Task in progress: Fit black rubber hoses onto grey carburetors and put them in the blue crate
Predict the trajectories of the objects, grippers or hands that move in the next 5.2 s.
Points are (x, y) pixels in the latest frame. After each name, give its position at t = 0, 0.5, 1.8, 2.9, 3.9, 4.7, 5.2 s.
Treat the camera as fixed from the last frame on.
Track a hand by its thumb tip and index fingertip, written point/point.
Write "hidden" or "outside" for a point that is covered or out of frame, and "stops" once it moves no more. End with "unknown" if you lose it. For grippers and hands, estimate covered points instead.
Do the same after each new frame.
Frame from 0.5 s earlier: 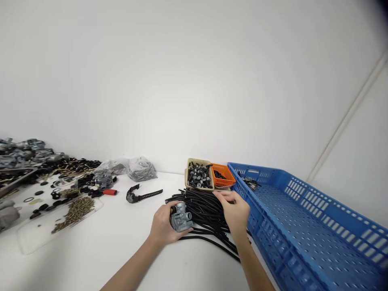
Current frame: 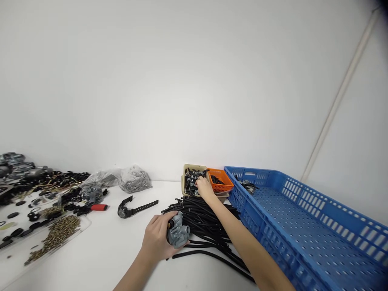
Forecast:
grey carburetor: (178, 231) (178, 227) (170, 218) stops
small metal cap with black elbow fitting: hidden (192, 182) (181, 205) (182, 207) (183, 209) stops
left hand: (185, 238)/(179, 213) (186, 235)/(177, 213) (183, 224)/(171, 215) (183, 225)/(172, 216) (184, 227)/(173, 216) (181, 226)/(173, 215) (181, 224)/(172, 215)
right hand: (198, 186)/(195, 186) (195, 183)/(195, 179) (181, 214)/(181, 204) (180, 216)/(178, 207) (178, 218)/(182, 212) (183, 213)/(182, 213) (183, 215)/(185, 215)

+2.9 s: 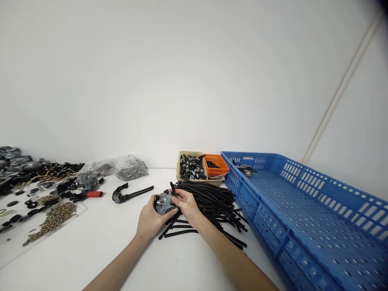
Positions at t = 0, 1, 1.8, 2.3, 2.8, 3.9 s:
right hand: (171, 198)/(170, 191) (169, 201)/(173, 195) (173, 196)/(173, 196) (173, 197)/(176, 198) (170, 199)/(169, 191) (173, 197)/(175, 198)

